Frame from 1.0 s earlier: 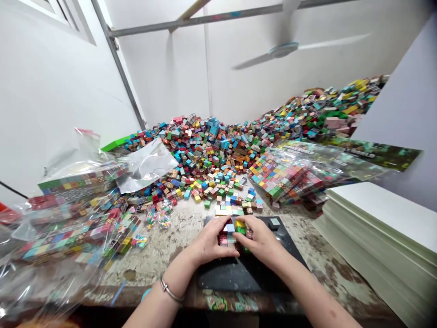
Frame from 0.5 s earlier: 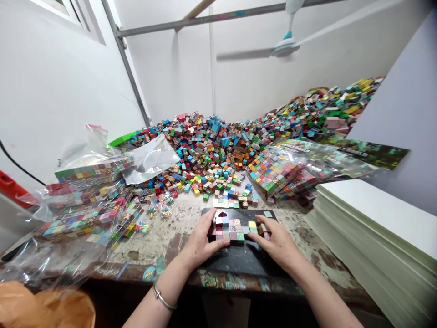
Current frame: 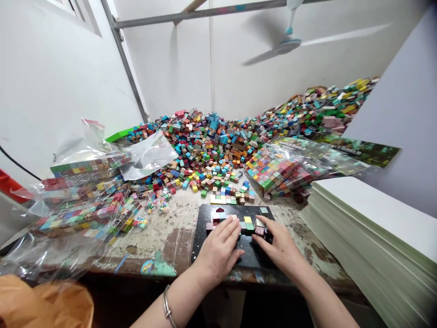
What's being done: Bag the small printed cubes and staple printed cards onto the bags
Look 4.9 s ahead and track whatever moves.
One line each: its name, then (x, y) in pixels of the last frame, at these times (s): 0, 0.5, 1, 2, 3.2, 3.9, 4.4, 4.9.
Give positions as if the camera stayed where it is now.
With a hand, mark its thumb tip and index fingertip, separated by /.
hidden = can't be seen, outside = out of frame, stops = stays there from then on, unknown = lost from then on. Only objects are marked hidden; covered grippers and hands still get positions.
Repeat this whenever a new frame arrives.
small clump of dark red and green cubes: (262, 232) (267, 236) (280, 246) (257, 241) (260, 246) stops
left hand: (241, 250)/(242, 226) (245, 255)/(245, 230) (244, 254)/(245, 230) (243, 254)/(248, 234) (255, 257)/(253, 231) stops
right hand: (256, 233)/(255, 217) (261, 240)/(262, 227) (278, 252)/(279, 240) (254, 244)/(254, 229) (260, 221)/(247, 213) (211, 219)/(208, 212) (248, 207)/(248, 203) (264, 225)/(256, 222)

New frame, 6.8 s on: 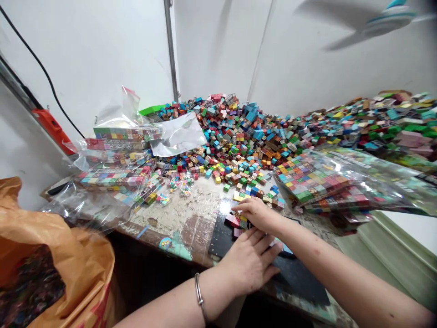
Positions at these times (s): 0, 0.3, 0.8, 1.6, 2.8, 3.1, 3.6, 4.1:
yellow and brown cube pair: hidden hidden hidden hidden (259, 196) (316, 247) (298, 249) hidden
left hand: (281, 271)/(283, 246) (274, 264)/(274, 238) (248, 244)/(249, 225) (242, 240)/(250, 225) (240, 240)/(250, 226) (243, 241)/(251, 227) (238, 239)/(245, 224) (257, 257)/(260, 234)
right hand: (240, 210)/(232, 211) (241, 211)/(231, 210) (242, 212)/(231, 212) (246, 217)/(232, 216) (263, 206)/(257, 194) (326, 256)/(315, 234) (305, 243)/(296, 230) (252, 226)/(243, 220)

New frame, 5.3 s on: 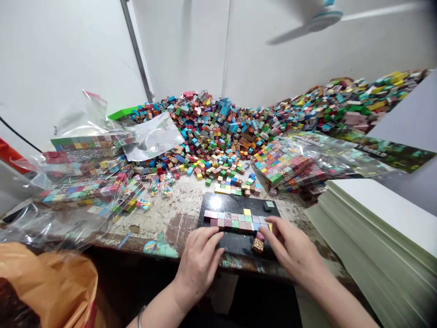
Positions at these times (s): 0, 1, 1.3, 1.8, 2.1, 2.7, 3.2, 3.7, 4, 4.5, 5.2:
pink and speckled brown cube pair: (259, 241) (259, 241) (259, 241) (259, 241) (259, 241) (255, 241) (256, 242) (317, 245) (313, 244) stops
yellow-topped cube: (247, 212) (214, 223) (200, 226) (205, 222) stops
left hand: (219, 249)/(224, 234) (194, 231)/(200, 216) (190, 236)/(194, 222) (201, 227)/(202, 211) (207, 226)/(210, 210) (223, 229)/(227, 207) (243, 236)/(246, 213) (244, 234)/(247, 214) (244, 234)/(247, 214) (240, 229)/(240, 206) (163, 248)/(163, 232)
right hand: (259, 227)/(260, 221) (218, 222)/(216, 219) (203, 226)/(197, 225) (267, 241)/(263, 232) (279, 256)/(276, 247) (254, 248)/(254, 235) (253, 247)/(256, 237) (309, 243)/(311, 239) (307, 240)/(312, 232) (290, 242)/(283, 224) (278, 243)/(268, 221)

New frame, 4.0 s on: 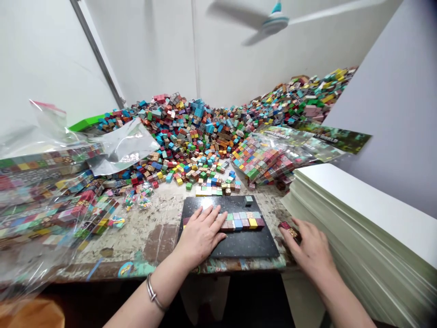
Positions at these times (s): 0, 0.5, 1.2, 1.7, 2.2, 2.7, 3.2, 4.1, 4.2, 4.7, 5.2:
maroon and teal cube pair: (259, 220) (259, 220) (259, 220) (259, 220) (259, 220) (259, 220) (259, 220) (259, 220) (258, 219) (271, 218) (285, 235)
left hand: (226, 234)/(227, 214) (220, 230)/(218, 206) (139, 268)/(138, 249) (151, 321)/(151, 300) (159, 309)/(157, 291) (158, 310)/(156, 291) (157, 310)/(155, 291) (213, 279)/(216, 258) (235, 254)/(235, 226) (250, 229)/(249, 217) (250, 229)/(250, 217)
right hand: (283, 228)/(288, 220) (268, 234)/(261, 217) (259, 236)/(247, 217) (245, 234)/(234, 218) (230, 234)/(220, 219) (224, 234)/(217, 220) (214, 235)/(206, 222) (258, 227)/(253, 209) (258, 226)/(251, 210) (272, 224)/(266, 210) (292, 241)/(278, 224)

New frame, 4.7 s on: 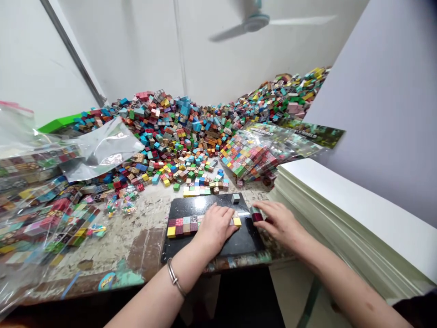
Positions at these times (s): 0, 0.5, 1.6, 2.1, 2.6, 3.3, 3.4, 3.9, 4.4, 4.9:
maroon and teal cube pair: (257, 214) (270, 229) hidden hidden hidden hidden hidden hidden hidden hidden
left hand: (237, 226)/(236, 214) (237, 226)/(236, 215) (172, 243)/(166, 221) (178, 245)/(170, 223) (179, 241)/(172, 219) (178, 244)/(170, 220) (177, 245)/(168, 220) (154, 233)/(157, 217) (181, 194)/(186, 188) (176, 187)/(183, 182)
right hand: (257, 220)/(252, 206) (276, 234)/(264, 219) (182, 229)/(172, 214) (231, 219)/(235, 203) (192, 229)/(195, 202) (183, 227)/(187, 205) (192, 220)/(195, 202) (205, 190)/(203, 189) (212, 193)/(206, 193) (205, 190)/(198, 181)

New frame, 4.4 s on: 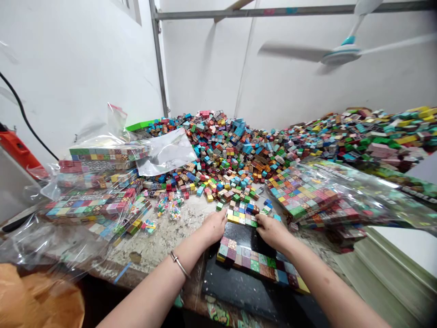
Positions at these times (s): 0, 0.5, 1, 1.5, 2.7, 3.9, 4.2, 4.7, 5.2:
short row of yellow, white and green cubes: (242, 217) (239, 214) (243, 227) (242, 224) (254, 257) (274, 265) (276, 268) (276, 268) hidden
left hand: (228, 217)/(233, 212) (228, 210)/(234, 205) (227, 232)/(231, 212) (233, 230)/(238, 218) (237, 269)/(238, 241) (269, 281)/(270, 246) (272, 281)/(271, 250) (275, 289)/(273, 248) (283, 296)/(267, 251)
right hand: (261, 227)/(253, 224) (255, 222)/(246, 208) (259, 238)/(254, 217) (258, 234)/(249, 221) (274, 269)/(263, 246) (290, 290)/(304, 258) (283, 284)/(295, 257) (293, 275)/(299, 246) (223, 197)/(232, 182)

